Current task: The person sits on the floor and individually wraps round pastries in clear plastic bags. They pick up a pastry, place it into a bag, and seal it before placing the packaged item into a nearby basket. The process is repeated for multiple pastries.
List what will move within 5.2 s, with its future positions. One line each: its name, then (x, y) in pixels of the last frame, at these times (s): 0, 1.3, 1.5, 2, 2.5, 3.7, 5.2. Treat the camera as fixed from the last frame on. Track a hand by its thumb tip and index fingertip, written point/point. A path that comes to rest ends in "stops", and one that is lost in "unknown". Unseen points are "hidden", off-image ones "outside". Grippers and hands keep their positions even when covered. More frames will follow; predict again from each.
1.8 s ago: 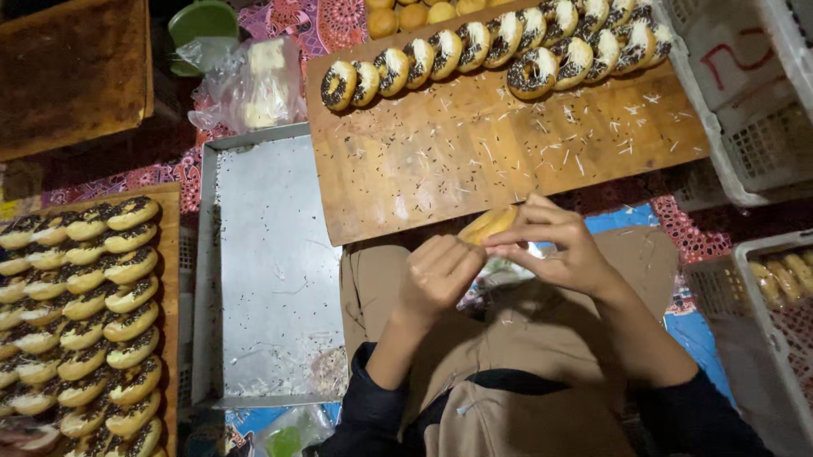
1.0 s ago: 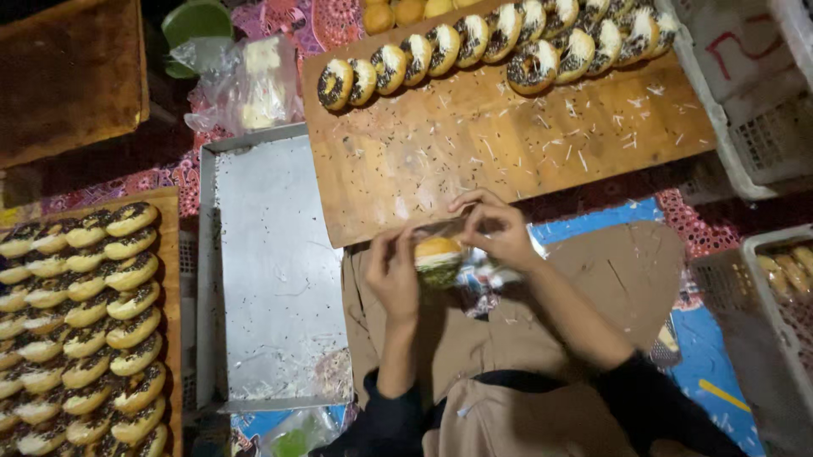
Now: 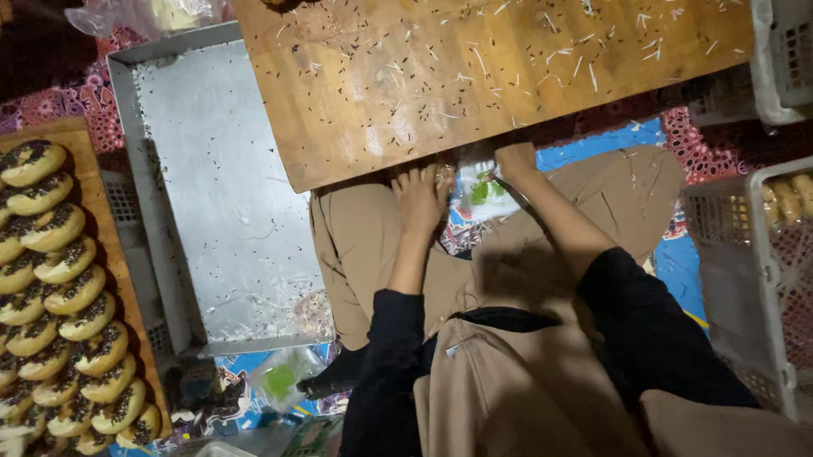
wrapped sprinkle donut: (441, 179) (421, 177) (421, 177) (421, 177) (421, 177) (421, 177) hidden
chocolate and cheese donut: outside outside outside (464, 150) (422, 145) (394, 250) (447, 191)
clear bag with green logo: (483, 189) (348, 134) (361, 150) (409, 134) (420, 152) (393, 262) (445, 194)
stack of wrapped donuts: (424, 180) (424, 180) (424, 180) (424, 180) (424, 180) (424, 180) (451, 197)
left hand: (446, 186)/(434, 167) (312, 118)/(328, 109) (311, 138)/(332, 120) (372, 139)/(389, 99) (414, 155)/(431, 115) (357, 226)/(359, 225) (449, 186)/(439, 172)
right hand: (483, 139)/(479, 115) (523, 1)/outside outside (464, 183)/(492, 133) (461, 179)/(460, 152) (501, 204)/(489, 143) (442, 191)/(445, 178)

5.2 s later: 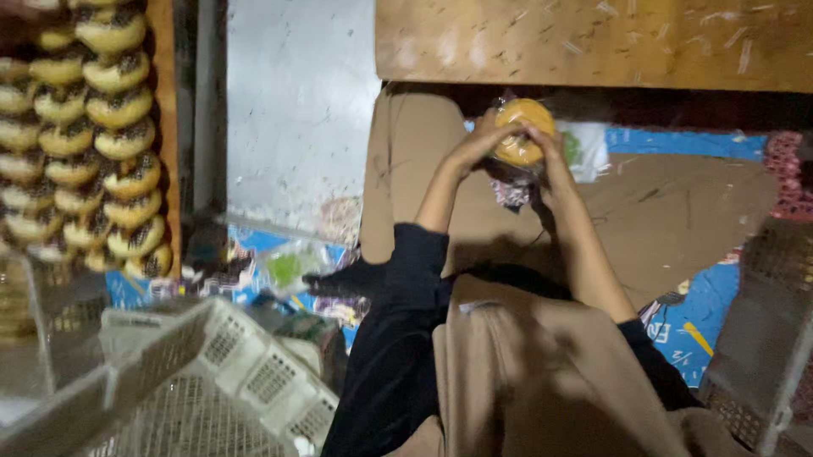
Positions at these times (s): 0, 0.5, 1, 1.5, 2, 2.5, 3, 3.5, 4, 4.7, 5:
wrapped sprinkle donut: hidden (448, 228) (428, 226) hidden hidden hidden hidden hidden hidden hidden hidden
chocolate and cheese donut: (522, 131) (446, 250) (434, 238) outside hidden hidden hidden hidden hidden hidden hidden
chocolate and cheese donut: outside outside outside outside outside outside outside outside outside (553, 85) (530, 66)
clear bag with green logo: (578, 150) (578, 150) (578, 150) (578, 150) (578, 150) (551, 141) (562, 133) (499, 48) (451, 65) (551, 80) (540, 67)
stack of wrapped donuts: (521, 140) (444, 215) (427, 212) outside (800, 313) (811, 310) stops
left hand: (531, 123)/(521, 108) (454, 267)/(390, 177) (438, 267)/(436, 211) (559, 205)/(551, 102) (481, 157)/(480, 126) (442, 178)/(443, 160) (577, 152)/(576, 142) (473, 13)/(479, 11) (406, 37)/(423, 25) (514, 65)/(540, 21) (548, 93)/(566, 46)
right hand: (525, 124)/(525, 116) (452, 251)/(454, 160) (432, 245)/(434, 174) (784, 247)/outside (794, 319)/outside (570, 81)/(578, 58) (570, 171)/(566, 164) (618, 51)/outside outside (543, 130)/(599, 71) (596, 106)/(609, 72)

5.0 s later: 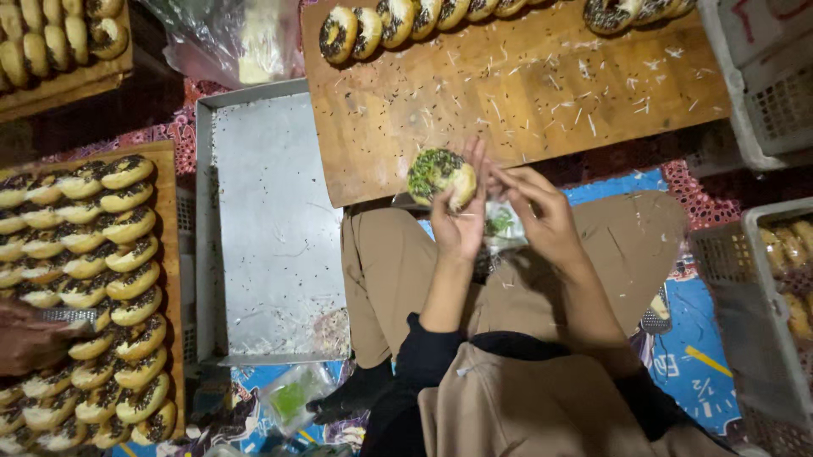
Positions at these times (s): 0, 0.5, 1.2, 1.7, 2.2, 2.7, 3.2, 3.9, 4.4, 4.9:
chocolate and cheese donut: (442, 179) (530, 239) (442, 226) (417, 275) (456, 218) (444, 220) stops
chocolate and cheese donut: (612, 11) (612, 11) (612, 11) (612, 11) (612, 11) (612, 11) (564, 82) (490, 191) (446, 183) (432, 200)
clear bag with green logo: (442, 179) (530, 239) (441, 226) (417, 275) (456, 218) (446, 218) stops
clear bag with green logo: hidden hidden (504, 222) (504, 222) (496, 220) (524, 193) (377, 222) (442, 189) (431, 181) (423, 195)
left hand: (464, 193)/(467, 158) (503, 214)/(498, 206) (416, 195)/(415, 201) (400, 274)/(398, 289) (458, 215)/(442, 192) (515, 175)/(499, 149) (344, 198)/(355, 192) (416, 186)/(422, 165) (407, 192)/(420, 143) (406, 217)/(416, 153)
right hand: (494, 194)/(493, 170) (544, 205)/(539, 193) (537, 207)/(534, 169) (444, 268)/(447, 276) (498, 207)/(499, 209) (526, 200)/(533, 159) unknown

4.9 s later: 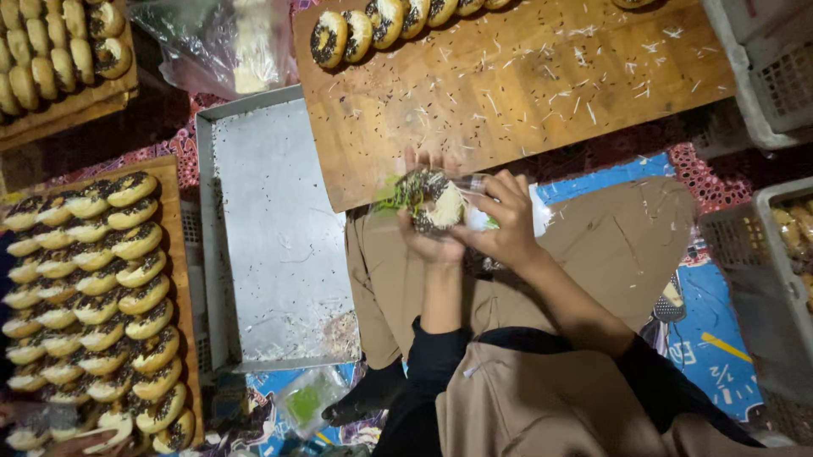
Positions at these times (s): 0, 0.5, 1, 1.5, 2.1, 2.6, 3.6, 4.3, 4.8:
chocolate and cheese donut: (432, 202) (479, 203) (507, 185) (451, 233) (439, 252) (447, 214) stops
chocolate and cheese donut: (634, 3) (634, 3) (634, 3) (634, 3) hidden hidden hidden (468, 168) (486, 193)
clear bag with green logo: (423, 197) (478, 203) (507, 187) (452, 229) (439, 254) (448, 217) stops
clear bag with green logo: hidden hidden hidden (510, 218) (510, 218) (506, 214) (422, 174) (461, 171) (484, 193)
left hand: (407, 221)/(413, 155) (455, 203)/(456, 183) (497, 210)/(491, 197) (424, 186)/(429, 184) (418, 249)/(415, 257) (492, 212)/(481, 195) (385, 152)/(400, 150) (439, 167)/(435, 140) (477, 191)/(462, 166)
right hand: (452, 227)/(466, 193) (490, 188)/(492, 173) (533, 188)/(517, 178) (559, 207)/(555, 171) (476, 241)/(478, 245) (519, 206)/(518, 203) unknown

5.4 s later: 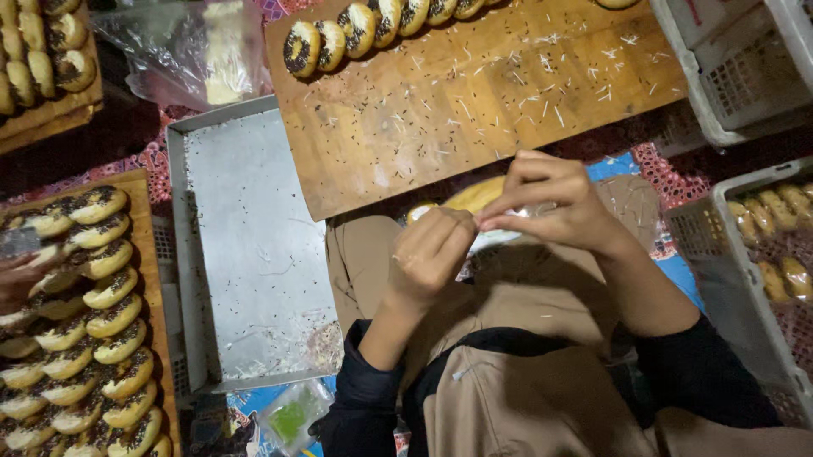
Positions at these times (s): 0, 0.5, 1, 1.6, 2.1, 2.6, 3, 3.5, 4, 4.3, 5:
chocolate and cheese donut: (480, 198) (434, 232) (407, 265) (424, 222) stops
chocolate and cheese donut: (616, 3) (616, 3) (616, 3) (616, 3) (616, 3) (616, 3) (596, 19) (526, 79) (506, 88) (497, 109) (447, 196)
clear bag with green logo: (480, 201) (436, 229) (408, 266) (424, 222) stops
clear bag with green logo: hidden (488, 219) (488, 219) (481, 213) (524, 176) (372, 154) (350, 187) (372, 215) (370, 237) (371, 220) (438, 187)
left hand: (478, 234)/(474, 223) (400, 189)/(400, 189) (387, 271)/(383, 283) (475, 211)/(463, 197) (518, 169)/(514, 138) (371, 145)/(358, 139) (342, 182)/(329, 176) (366, 202)/(355, 195) (350, 228)/(341, 220) (337, 214)/(349, 197) (401, 193)/(412, 153)
right hand: (495, 225)/(488, 210) (530, 209)/(519, 172) (437, 269)/(439, 277) (491, 211)/(492, 209) (538, 199)/(542, 164) unknown

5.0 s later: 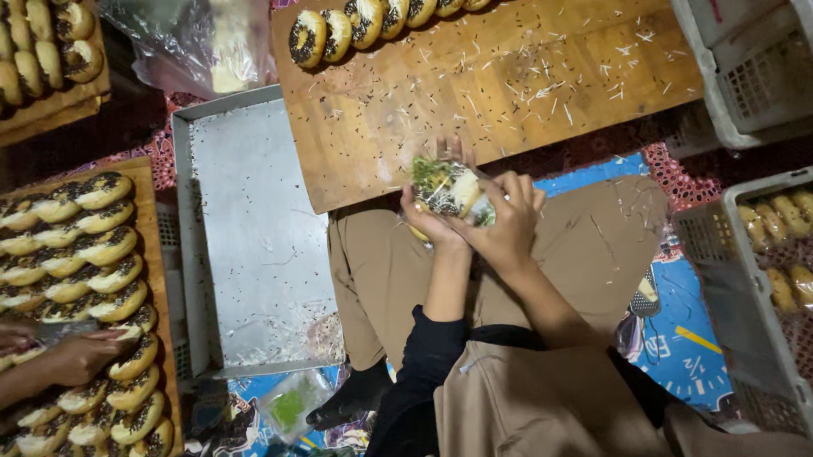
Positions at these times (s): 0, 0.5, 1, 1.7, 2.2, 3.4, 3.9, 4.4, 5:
chocolate and cheese donut: (427, 216) (427, 216) (427, 216) (427, 216) (427, 216) (427, 216) hidden hidden (418, 311)
chocolate and cheese donut: (448, 190) (419, 174) (518, 244) (426, 231) (368, 269) (383, 255) (425, 223) (424, 224) (420, 322)
clear bag with green logo: (440, 182) (422, 173) (518, 238) (430, 229) (374, 275) (387, 259) (427, 226) (425, 228) hidden
left hand: (403, 187)/(415, 146) (420, 189)/(428, 142) (491, 210)/(480, 198) (399, 190)/(403, 191) (335, 243)/(336, 246) (361, 267)/(359, 276) (409, 215)/(401, 205) (454, 207)/(456, 211) (442, 349)/(406, 268)
right hand: (450, 222)/(478, 187) (474, 197)/(474, 185) (525, 196)/(515, 179) (518, 205)/(508, 154) (536, 186)/(548, 170) (416, 255)/(415, 261) (429, 235)/(443, 230) (426, 221)/(444, 226) (431, 320)/(437, 271)

